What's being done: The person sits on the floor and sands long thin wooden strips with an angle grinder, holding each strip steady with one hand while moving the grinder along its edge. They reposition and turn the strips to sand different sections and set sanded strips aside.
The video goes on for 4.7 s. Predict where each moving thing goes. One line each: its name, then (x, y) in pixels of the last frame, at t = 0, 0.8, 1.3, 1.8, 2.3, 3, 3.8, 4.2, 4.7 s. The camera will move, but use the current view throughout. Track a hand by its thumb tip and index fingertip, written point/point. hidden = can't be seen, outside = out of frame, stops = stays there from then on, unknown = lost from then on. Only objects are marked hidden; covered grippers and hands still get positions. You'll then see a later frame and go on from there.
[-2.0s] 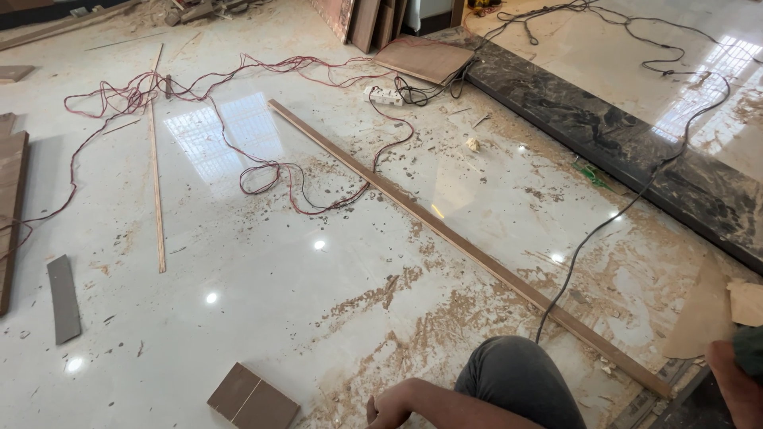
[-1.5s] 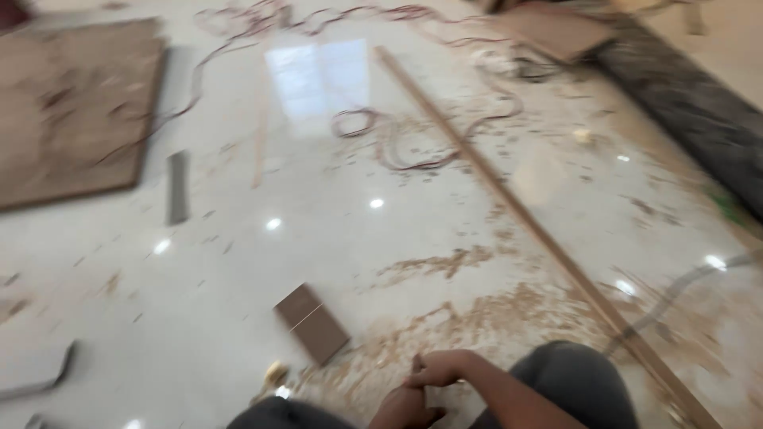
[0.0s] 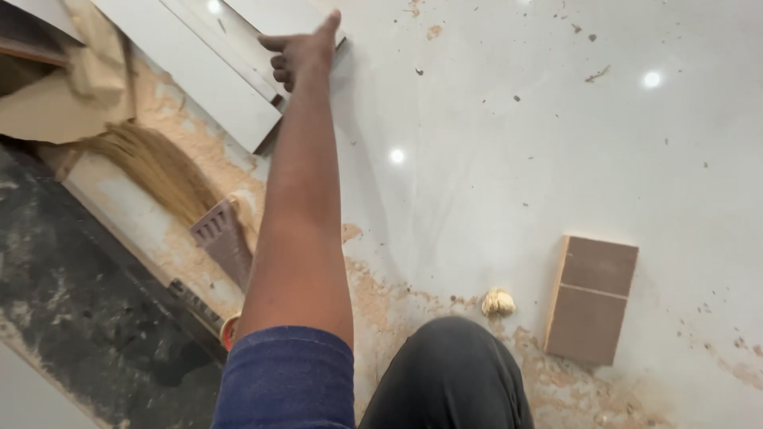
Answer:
long grey laminated plywood strip: (280, 17) (229, 27) (324, 80) (483, 246) (529, 254) (635, 368) outside outside (621, 375)
left hand: (340, 18)/(262, 41) (377, 140)/(313, 150) outside/(557, 355) outside (558, 416)/(577, 343) outside outside outside outside

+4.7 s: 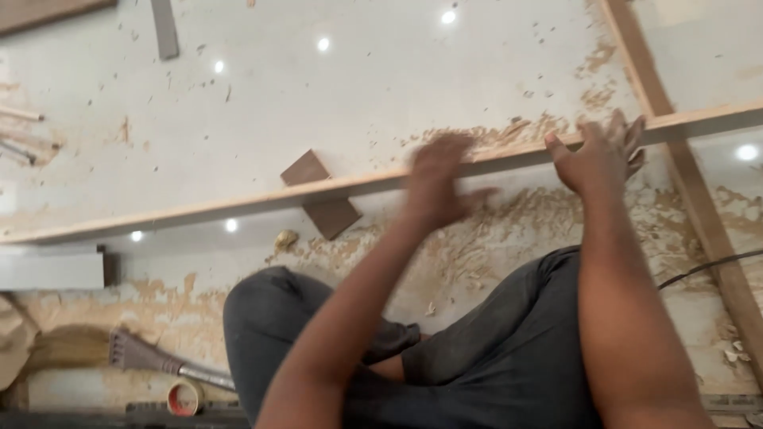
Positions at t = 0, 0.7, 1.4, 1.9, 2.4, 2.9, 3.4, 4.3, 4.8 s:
long grey laminated plywood strip: (417, 174) (415, 178) (358, 196) (380, 162) (418, 170) (403, 173) (420, 169) (436, 167) (402, 183)
small brown wooden block: (322, 195) (322, 195) (322, 195) (282, 200) (248, 211) stops
left hand: (490, 191)/(468, 140) (297, 202)/(289, 199) (328, 212)/(253, 223) (312, 225)/(243, 232) (256, 223)/(187, 188) (268, 202)/(248, 194) (350, 185)/(323, 172) (339, 197)/(330, 157) (215, 219)/(191, 202)
right hand: (550, 135)/(575, 129) (482, 162)/(540, 101) (396, 191)/(404, 185) (466, 161)/(483, 159) (517, 164)/(538, 150) (420, 190)/(427, 143) (432, 176)/(452, 164) (442, 173)/(447, 144) (458, 181)/(465, 165)

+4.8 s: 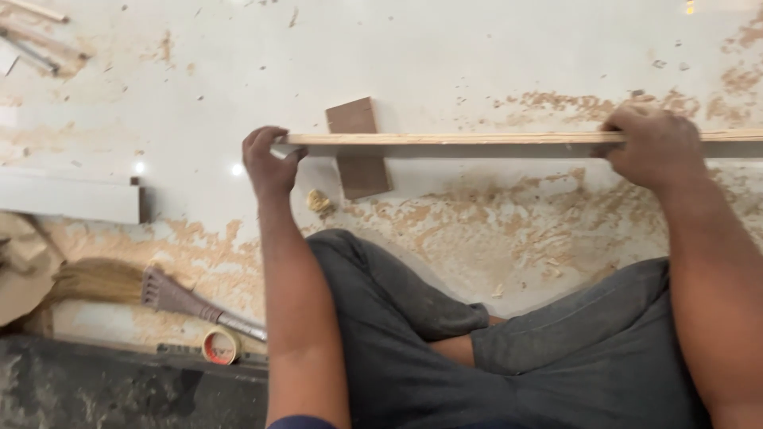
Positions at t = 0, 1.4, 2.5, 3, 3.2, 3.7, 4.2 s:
long grey laminated plywood strip: (536, 143) outside (615, 113) (635, 105) (625, 98) (576, 116) (565, 120)
left hand: (305, 155)/(282, 132) (359, 145)/(345, 137) (374, 153)/(353, 115) (321, 112)/(300, 137) (333, 115)/(334, 124) (348, 128)/(341, 139) (366, 153)/(349, 130)
right hand: (596, 149)/(611, 131) (685, 103)/(685, 95) (651, 143)/(741, 64) (630, 172)/(614, 165) (536, 119)/(518, 144) (510, 114)/(501, 118) (498, 121)/(558, 138)

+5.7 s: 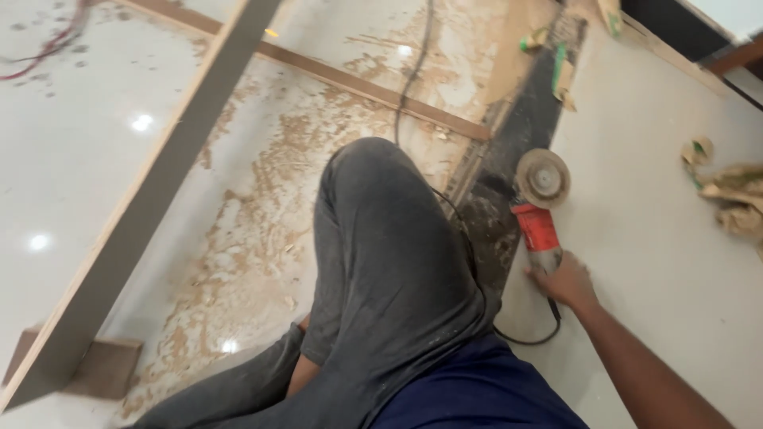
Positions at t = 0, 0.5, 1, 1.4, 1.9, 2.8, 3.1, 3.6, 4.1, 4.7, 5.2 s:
long grey laminated plywood strip: (161, 185) (161, 185) (161, 185) (161, 185) (161, 185) (161, 185) (161, 185) (161, 185) (161, 185) (96, 283) (99, 280)
red angle grinder: (539, 222) (524, 199) (229, 6) (73, 321) (131, 271) (135, 263) (143, 262) (121, 284) (81, 355) outside outside
right hand: (526, 270)/(559, 255) (527, 239)/(538, 229) (185, 15)/outside (123, 400)/(93, 383) (131, 345)/(115, 308) (149, 293)/(116, 292) (155, 300)/(139, 300) (132, 316)/(128, 323) (117, 390)/(107, 374) outside/(52, 428) outside

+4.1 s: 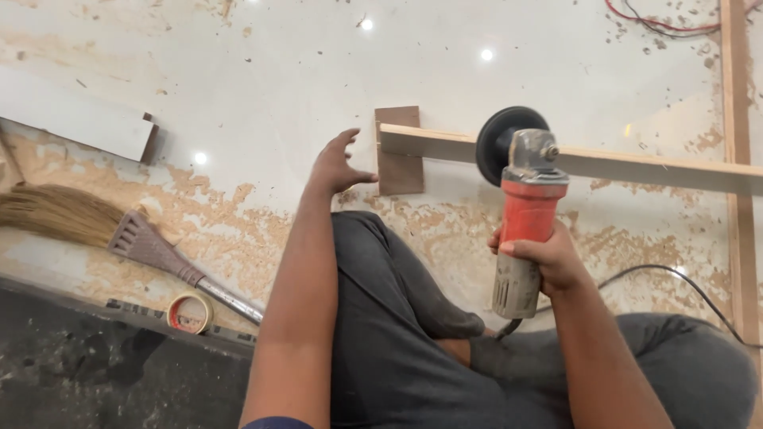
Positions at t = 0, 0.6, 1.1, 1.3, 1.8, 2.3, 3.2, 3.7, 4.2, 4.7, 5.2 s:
long grey laminated plywood strip: (596, 163) (518, 162) (515, 162) (516, 163) (516, 165) (522, 161) (558, 162) (597, 159) (640, 158) (601, 160) (547, 155)
red angle grinder: (528, 209) (443, 186) (434, 181) (431, 179) (427, 179) (442, 177) (494, 186) (550, 191) (597, 201) (671, 218) (451, 177)
left hand: (377, 182)/(356, 128) (392, 157)/(389, 147) (392, 156)/(390, 147) (392, 155)/(389, 149) (392, 161)/(388, 152) (394, 163)/(381, 157) (397, 164)/(391, 150) (399, 164)/(392, 151) (398, 164)/(392, 151) (396, 162)/(394, 150) (390, 162)/(387, 145)
right hand: (508, 247)/(505, 226) (434, 190)/(437, 192) (422, 188)/(428, 187) (419, 188)/(427, 185) (414, 186)/(423, 186) (426, 186)/(438, 185) (479, 192)/(486, 193) (531, 195)/(538, 198) (576, 203)/(579, 208) (656, 211)/(651, 223) (442, 180)/(448, 175)

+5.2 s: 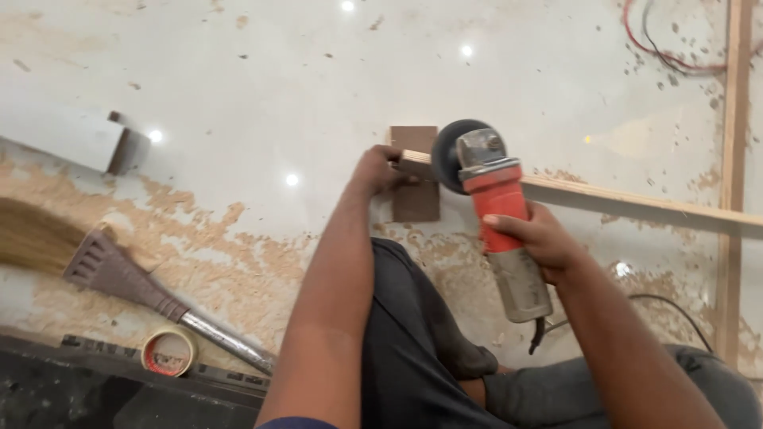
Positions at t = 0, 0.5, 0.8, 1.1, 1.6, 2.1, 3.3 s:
long grey laminated plywood strip: (596, 199) (581, 197) (590, 200) (604, 204) (656, 214) (704, 225) (607, 216)
red angle grinder: (500, 214) (482, 204) (474, 203) (530, 216) (606, 249) (674, 272) (570, 263)
left hand: (413, 181)/(409, 161) (413, 179)/(407, 168) (415, 178)/(410, 167) (414, 180)/(412, 160) (408, 177)/(407, 163) (405, 178)/(404, 164) (377, 183)/(379, 172)
right hand: (493, 219)/(492, 210) (474, 204)/(472, 203) (461, 204)/(461, 205) (519, 215)/(515, 221) (596, 247)/(584, 249) (666, 268)/(651, 273) (558, 276)/(554, 259)

